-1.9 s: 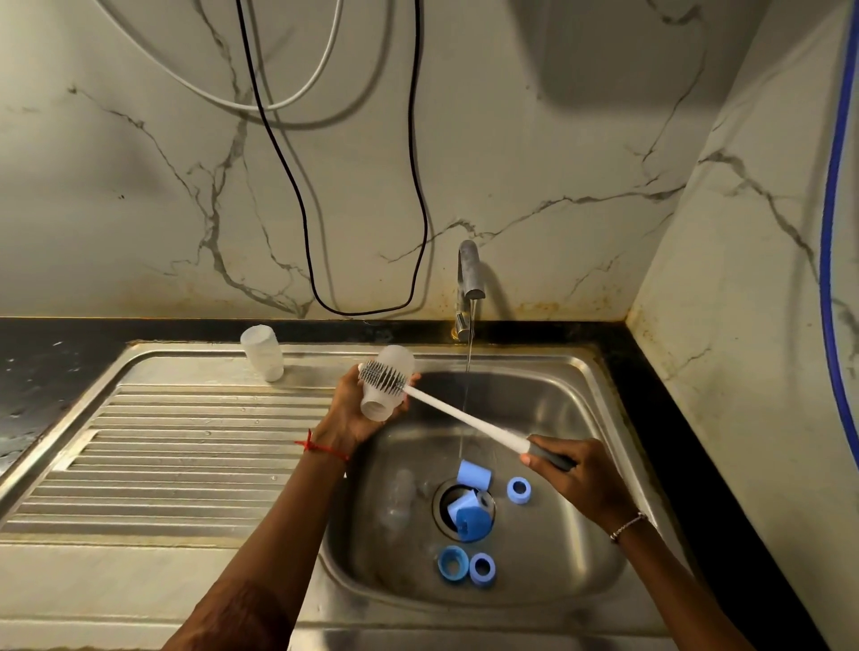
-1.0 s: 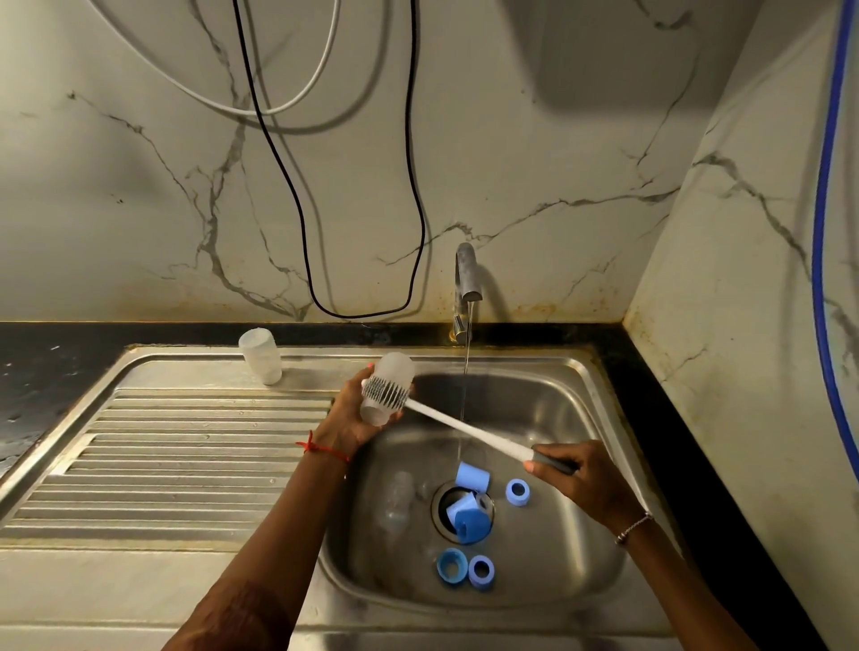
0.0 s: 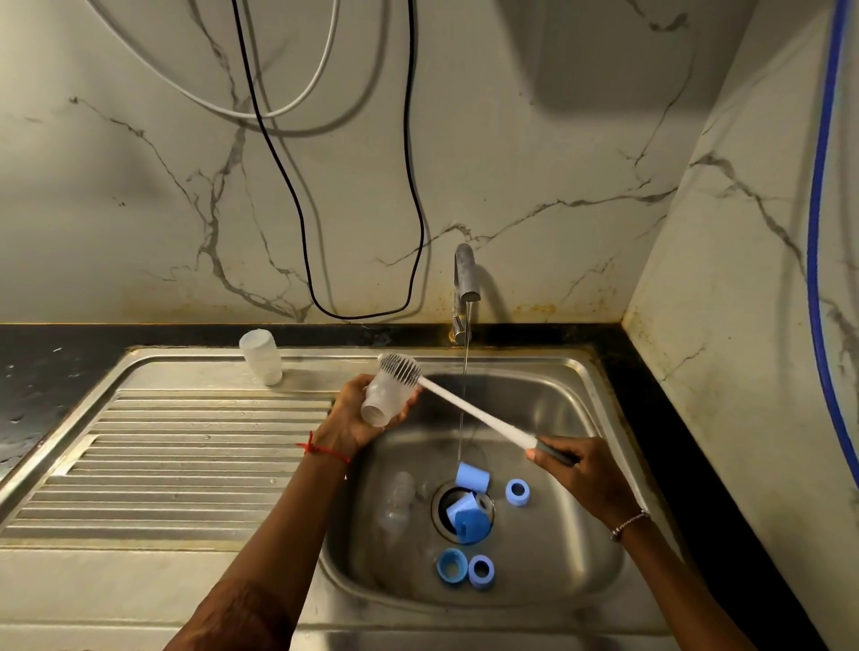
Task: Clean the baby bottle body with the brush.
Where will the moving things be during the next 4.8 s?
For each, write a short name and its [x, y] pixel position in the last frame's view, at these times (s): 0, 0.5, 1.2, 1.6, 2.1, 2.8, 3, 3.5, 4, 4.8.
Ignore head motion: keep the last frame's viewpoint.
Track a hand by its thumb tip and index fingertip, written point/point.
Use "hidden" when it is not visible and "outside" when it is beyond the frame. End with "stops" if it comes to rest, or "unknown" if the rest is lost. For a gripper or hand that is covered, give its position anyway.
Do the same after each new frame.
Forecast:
white bottle brush with grey grip: [478, 413] [476, 419] [486, 414] [485, 430] [492, 418] [498, 420] [502, 422] [499, 422] [501, 424] [492, 425]
left hand: [381, 374]/[405, 385] [382, 368]/[404, 378] [386, 362]/[404, 376] [389, 367]/[413, 378] [412, 409]/[403, 372] [417, 409]/[403, 366] [419, 410]/[405, 366] [412, 410]/[400, 365] [416, 410]/[403, 365] [386, 371]/[365, 365]
right hand: [525, 447]/[547, 464] [525, 452]/[548, 467] [528, 456]/[552, 478] [534, 467]/[557, 483] [541, 454]/[564, 468] [545, 465]/[580, 487] [551, 464]/[586, 486] [556, 462]/[589, 481] [553, 465]/[577, 479] [539, 475]/[580, 509]

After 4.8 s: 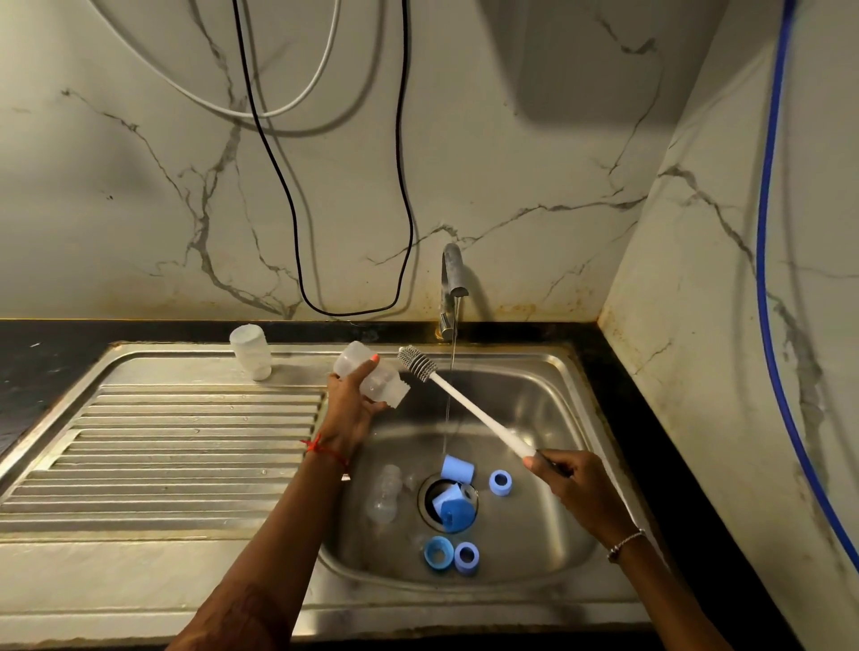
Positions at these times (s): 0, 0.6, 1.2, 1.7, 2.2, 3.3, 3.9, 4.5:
frosted plain baby bottle: [372, 375] [361, 369] [369, 372] [363, 375] [369, 371] [381, 356] [367, 366] [371, 375]
left hand: [378, 363]/[356, 358] [381, 378]/[353, 356] [394, 376]/[353, 363] [390, 368]/[354, 368] [395, 371]/[359, 365] [401, 367]/[381, 349] [397, 365]/[348, 363] [402, 365]/[361, 369]
right hand: [523, 457]/[561, 487] [514, 460]/[522, 489] [512, 457]/[520, 490] [511, 463]/[543, 495] [513, 463]/[529, 498] [521, 463]/[540, 502] [514, 464]/[540, 502] [506, 466]/[515, 496]

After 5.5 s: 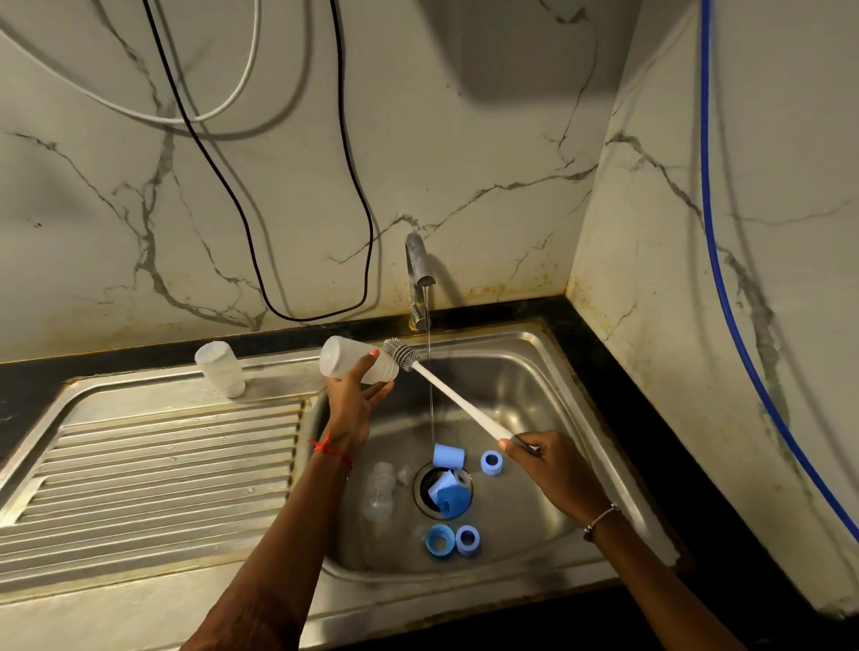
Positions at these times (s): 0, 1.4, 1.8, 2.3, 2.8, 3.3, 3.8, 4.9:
white bottle brush with grey grip: [460, 400] [469, 407] [475, 405] [494, 393] [491, 400] stops
frosted plain baby bottle: [357, 361] [376, 378] [389, 376] [418, 366] [432, 365] [436, 363] [414, 353] [423, 368]
left hand: [379, 357]/[347, 357] [363, 361]/[391, 378] [386, 357]/[402, 375] [419, 355]/[415, 366] [435, 360]/[423, 361] [444, 379]/[432, 345] [403, 345]/[416, 353] [415, 359]/[437, 379]
right hand: [501, 438]/[532, 469] [503, 447]/[531, 477] [514, 449]/[532, 474] [518, 444]/[535, 468] [512, 447]/[526, 469] [520, 443]/[531, 471] [517, 446]/[532, 474] [515, 449]/[529, 474]

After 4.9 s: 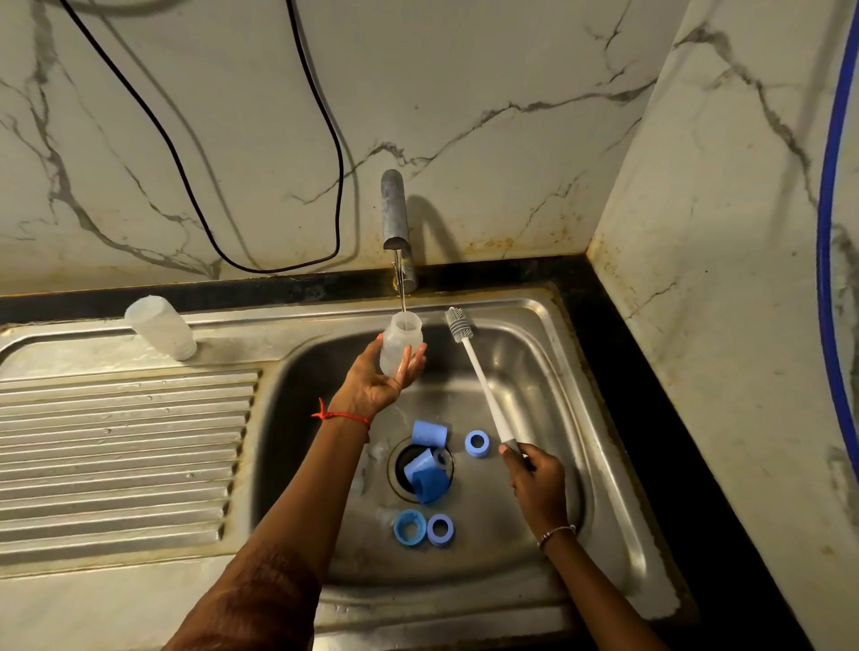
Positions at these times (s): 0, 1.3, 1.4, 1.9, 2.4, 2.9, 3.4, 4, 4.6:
white bottle brush with grey grip: [487, 389] [476, 393] [475, 393] [477, 395] [477, 398] [480, 400] [481, 408] [478, 404] [473, 400]
frosted plain baby bottle: [401, 344] [405, 347] [404, 346] [408, 350] [353, 376] [141, 375] [101, 332] stops
left hand: [391, 333]/[417, 356] [391, 338]/[417, 360] [392, 337]/[421, 363] [398, 338]/[406, 355] [369, 397]/[349, 361] [173, 390]/[136, 357] [128, 341]/[81, 320] [173, 362]/[124, 324] [363, 472]/[338, 456]
right hand: [502, 446]/[515, 477] [498, 451]/[510, 478] [496, 450]/[509, 479] [497, 452]/[511, 477] [501, 454]/[512, 480] [501, 453]/[505, 472] [503, 465]/[506, 471] [501, 458]/[501, 468] [498, 456]/[504, 475]

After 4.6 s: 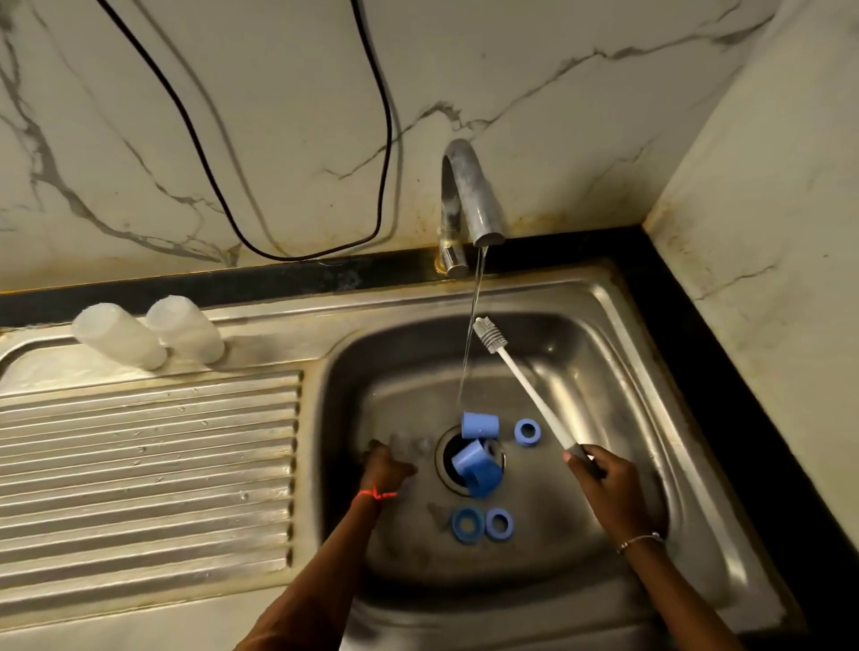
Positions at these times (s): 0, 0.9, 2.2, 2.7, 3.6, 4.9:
white bottle brush with grey grip: [534, 395] [536, 392] [521, 435] [510, 439] [497, 432] [470, 439]
clear baby bottle with blue print: [400, 452] [463, 341] [383, 406] [368, 401] [393, 389] [383, 373]
left hand: [415, 470]/[384, 452] [473, 363]/[456, 320] [378, 388]/[368, 386] [353, 384]/[350, 377] [389, 372]/[375, 362] [371, 356]/[377, 341]
right hand: [566, 454]/[575, 475] [566, 450]/[578, 477] [577, 465]/[612, 477] [578, 478]/[587, 473] [552, 459]/[568, 473] [521, 492]/[515, 512]

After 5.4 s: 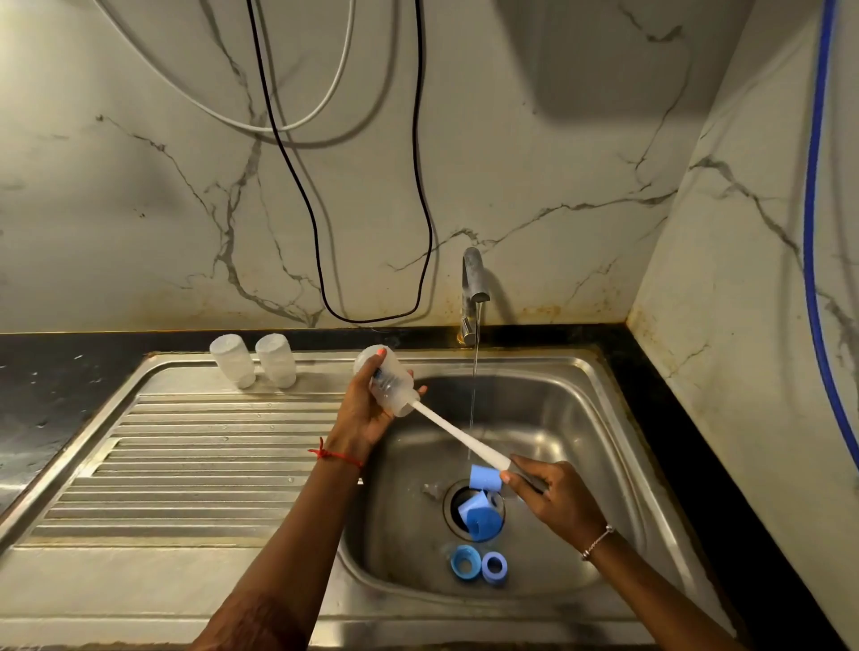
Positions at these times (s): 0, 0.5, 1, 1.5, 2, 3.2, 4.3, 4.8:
white bottle brush with grey grip: [460, 435] [453, 427] [456, 417] [465, 429] [458, 423] [457, 425] [461, 405] [456, 405]
clear baby bottle with blue print: [388, 381] [379, 390] [379, 379] [389, 383] [400, 373] [390, 384] [401, 345] [400, 348]
left hand: [392, 349]/[388, 355] [390, 382]/[385, 381] [391, 369]/[374, 373] [394, 374]/[388, 372] [399, 366]/[400, 370] [400, 376]/[394, 371] [396, 340]/[398, 333] [403, 337]/[395, 336]
right hand: [501, 471]/[503, 466] [507, 462]/[512, 454] [513, 462]/[519, 457] [525, 460]/[538, 480] [498, 459]/[502, 480] [501, 456]/[518, 482] [508, 450]/[500, 454] [491, 446]/[487, 460]

